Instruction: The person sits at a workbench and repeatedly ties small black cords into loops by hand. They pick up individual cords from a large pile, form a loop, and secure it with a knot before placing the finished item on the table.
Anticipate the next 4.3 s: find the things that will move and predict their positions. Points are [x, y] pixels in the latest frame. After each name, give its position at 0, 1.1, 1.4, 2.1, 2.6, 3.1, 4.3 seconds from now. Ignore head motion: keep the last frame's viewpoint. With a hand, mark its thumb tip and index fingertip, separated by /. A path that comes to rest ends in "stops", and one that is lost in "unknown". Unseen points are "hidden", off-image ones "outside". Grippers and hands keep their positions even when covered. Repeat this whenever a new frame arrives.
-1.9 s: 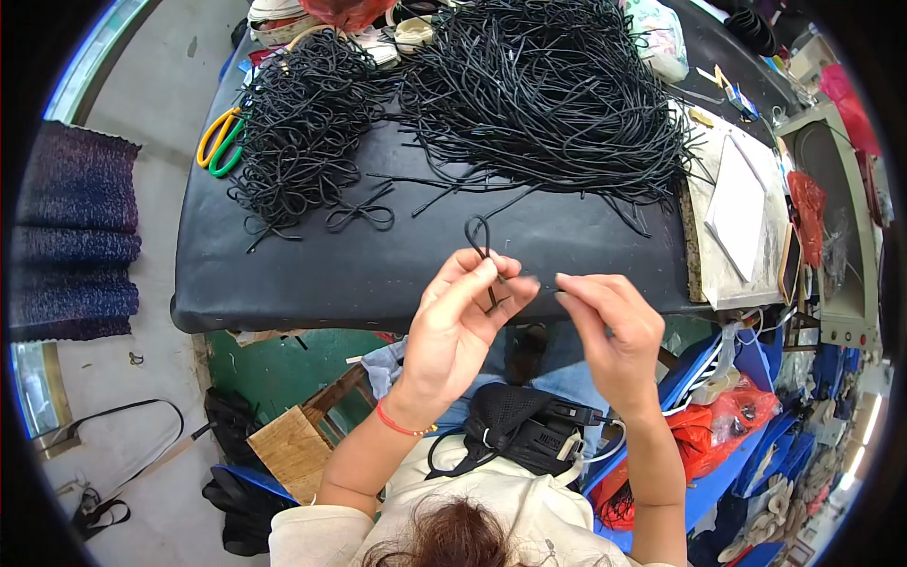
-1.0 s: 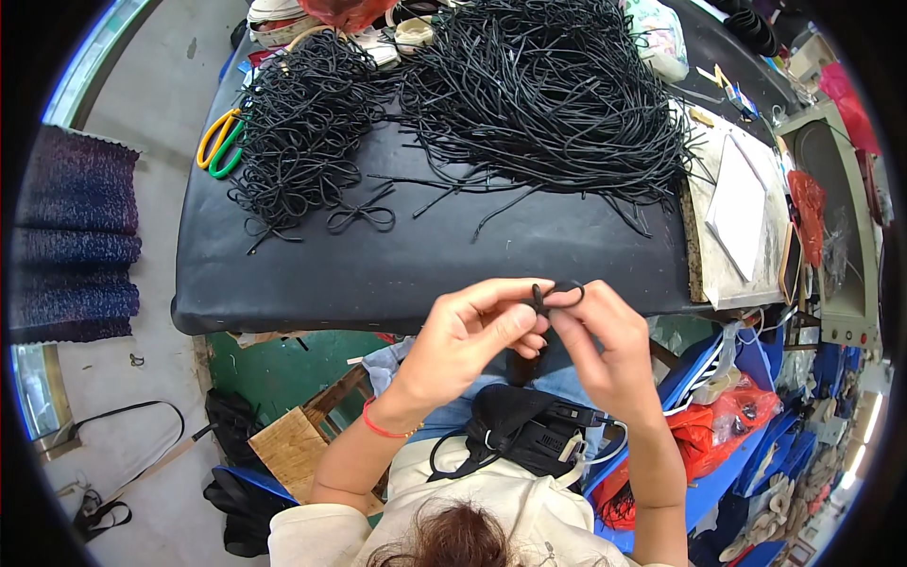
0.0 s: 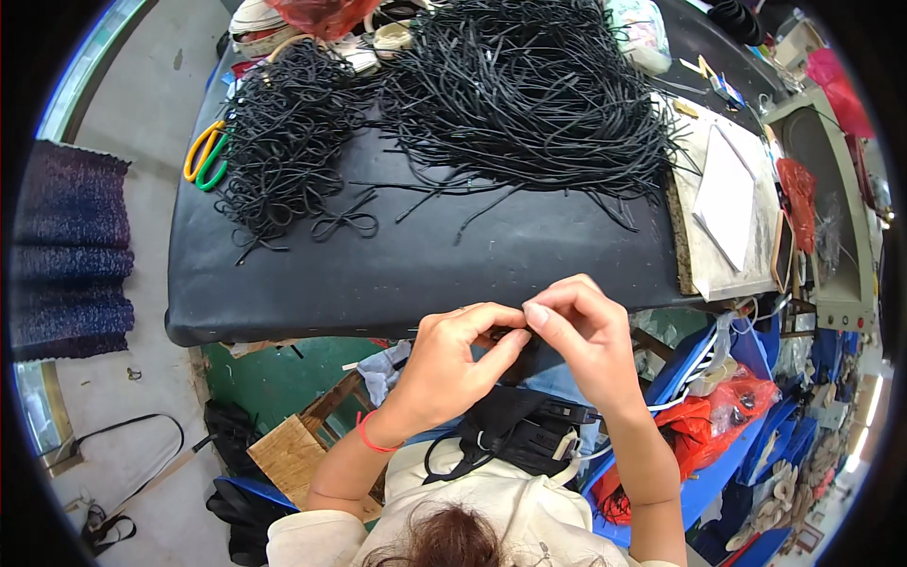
black cord: [522, 326] [545, 327] [546, 329] [543, 315] [546, 309] [546, 310] [545, 297]
left hand: [527, 342]/[524, 319] [545, 342]/[543, 316] [537, 343]/[538, 331] [527, 325]/[528, 322] [536, 318]/[536, 320] [536, 317]/[540, 315] [494, 269]/[537, 288]
right hand: [535, 313]/[537, 296] [552, 293]/[553, 312] [558, 296]/[559, 313] [564, 292]/[561, 298] [551, 329]/[544, 315] [566, 306]/[544, 294] [600, 266]/[556, 287]

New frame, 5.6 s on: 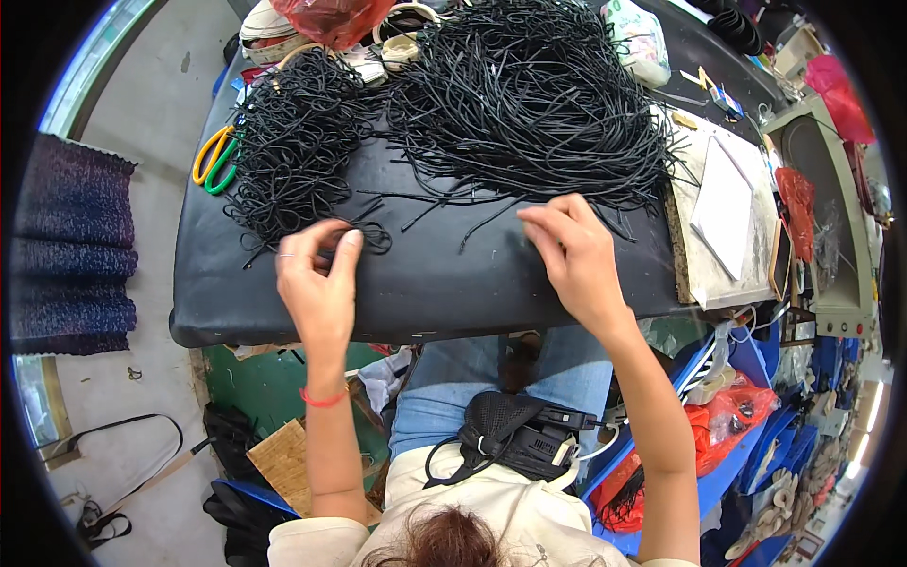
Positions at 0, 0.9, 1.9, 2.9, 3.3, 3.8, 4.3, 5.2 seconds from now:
black cord: [424, 198] [477, 201] [503, 230] [521, 283] [539, 301] [526, 295] [527, 297] [540, 322]
left hand: [359, 237]/[342, 223] [454, 193]/[457, 182] [508, 254]/[521, 249] [520, 293]/[525, 293] [519, 322]/[530, 308] [518, 298]/[527, 278] [520, 310]/[507, 274] [536, 339]/[531, 323]
right hand: [532, 233]/[529, 219] [497, 236]/[502, 209] [544, 265]/[538, 242] [551, 296]/[552, 277] [565, 284]/[563, 272] [543, 333]/[532, 317] [531, 303]/[544, 304] [551, 286]/[550, 304]

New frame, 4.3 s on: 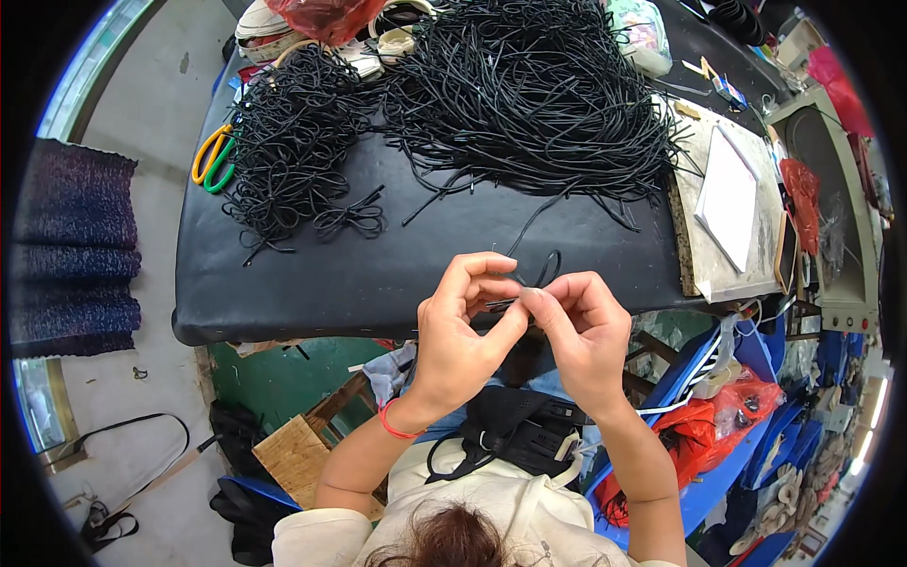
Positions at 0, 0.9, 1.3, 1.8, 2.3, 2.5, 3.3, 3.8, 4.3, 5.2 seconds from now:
black cord: [527, 289] [540, 315] [537, 317] [536, 306] [536, 295] [524, 276] [536, 303] [557, 314] [553, 323] [550, 309]
left hand: [519, 303]/[506, 266] [536, 333]/[531, 316] [536, 329]/[535, 328] [532, 319]/[531, 316] [523, 299]/[530, 297] [523, 283]/[541, 275] [535, 309]/[547, 310] [558, 326]/[555, 326] [556, 337]/[542, 337] [491, 272]/[530, 286]
right hand: [531, 295]/[544, 296] [551, 278]/[551, 296] [546, 288]/[549, 311] [546, 307]/[544, 305] [547, 311]/[539, 299] [565, 304]/[560, 291] [581, 261]/[548, 279] [575, 304]/[565, 302] [563, 308]/[565, 318] [592, 290]/[564, 297]

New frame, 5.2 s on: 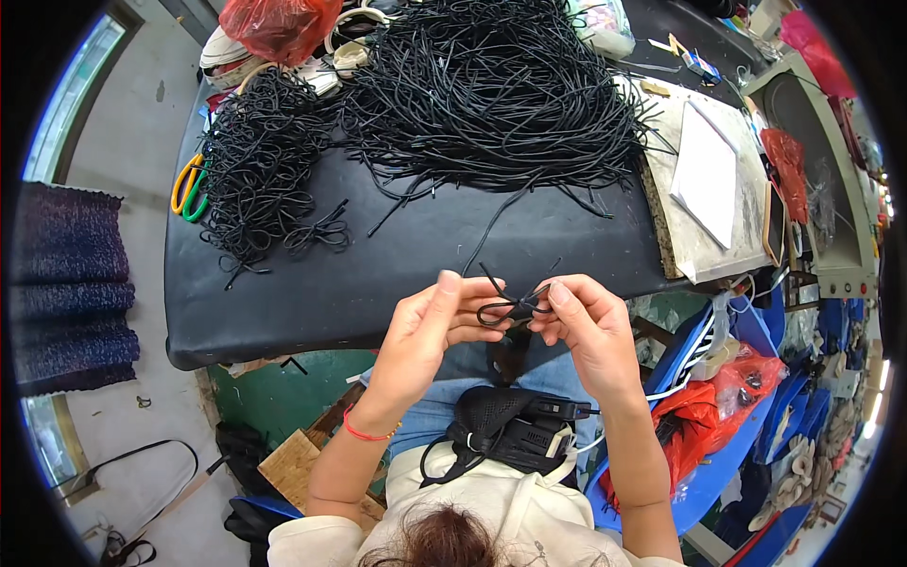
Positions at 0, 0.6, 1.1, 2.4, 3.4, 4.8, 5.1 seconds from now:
black cord: [520, 308] [306, 234] hidden hidden hidden hidden hidden
black cord: [492, 224] [492, 224] [457, 254] [431, 216] [474, 274] [499, 295] [522, 315]
left hand: [454, 276]/[499, 286] [309, 234]/[300, 218] [444, 266]/[448, 246] [444, 273]/[458, 265] [473, 282]/[483, 281] [506, 306]/[492, 270] [515, 332]/[508, 306]
right hand: [563, 284]/[536, 293] [516, 243]/[503, 223] [492, 257]/[493, 243] [516, 234]/[516, 218] [508, 288]/[510, 271] [523, 281]/[535, 263] [525, 279]/[524, 282]

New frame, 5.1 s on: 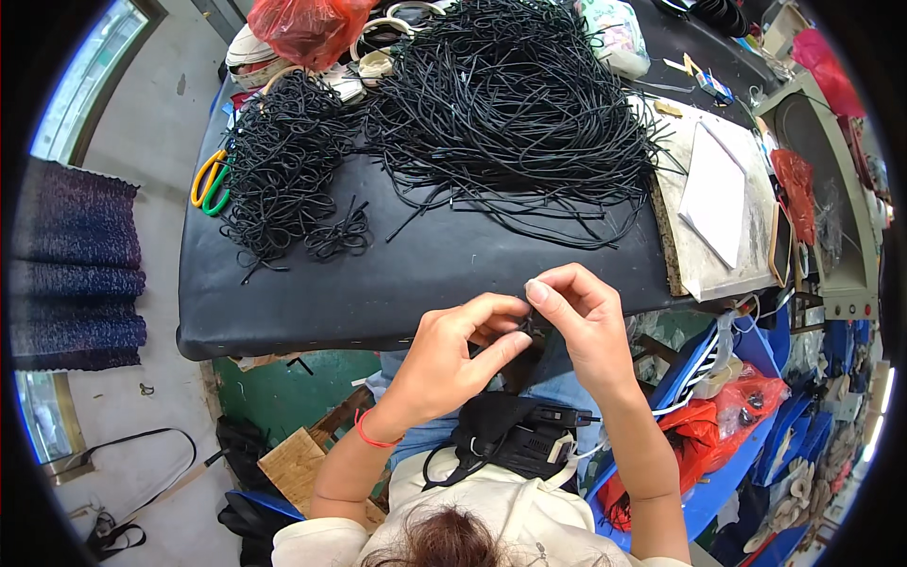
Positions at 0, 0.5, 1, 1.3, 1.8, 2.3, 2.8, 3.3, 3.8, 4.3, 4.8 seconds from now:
black cord: [530, 322] [526, 330] [521, 337] [535, 327] [525, 303] [526, 317] [528, 324] [525, 295] [528, 305] stops
left hand: [523, 340]/[517, 315] [516, 348]/[514, 330] [518, 349]/[519, 345] [521, 351]/[521, 334] [525, 297]/[540, 298] [522, 317]/[540, 319] [523, 324]/[543, 320] [515, 305]/[521, 290] [518, 314]/[518, 308] [513, 308]/[521, 303] [481, 287]/[517, 295]
right hand: [534, 289]/[533, 292] [539, 301]/[536, 316] [529, 308]/[535, 326] [544, 280]/[546, 305] [561, 274]/[554, 262] [535, 280]/[528, 296] [535, 264]/[528, 282] [542, 307]/[540, 295] [539, 320]/[530, 314] [550, 290]/[538, 295] [564, 281]/[534, 299]

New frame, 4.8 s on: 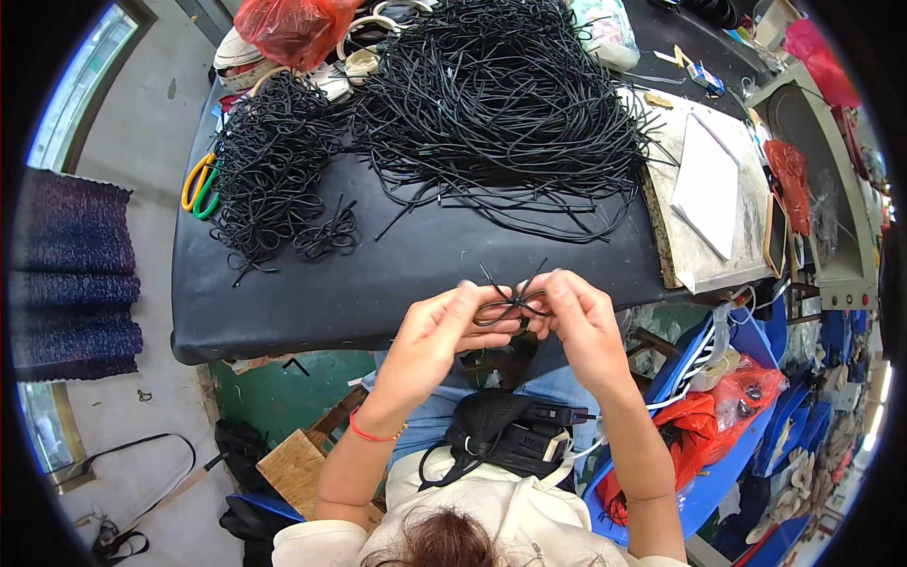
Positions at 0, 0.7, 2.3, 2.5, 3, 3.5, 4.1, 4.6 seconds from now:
black cord: [516, 301] [296, 228] hidden hidden hidden hidden hidden hidden
black cord: hidden [516, 223] [516, 263] [539, 262] [508, 280] [514, 290] [529, 303] [515, 298]
left hand: [471, 283]/[508, 291] [298, 233]/[288, 214] [508, 272]/[523, 264] [519, 268]/[524, 259] [496, 283]/[510, 285] [505, 295]/[517, 297] [512, 318]/[523, 280] [503, 304]/[508, 286]
right hand: [555, 276]/[525, 295] [521, 233]/[522, 222] [534, 275]/[531, 270] [538, 275]/[535, 268] [536, 298]/[532, 280] [537, 304]/[536, 287] [547, 297]/[545, 285] [532, 330]/[515, 320]

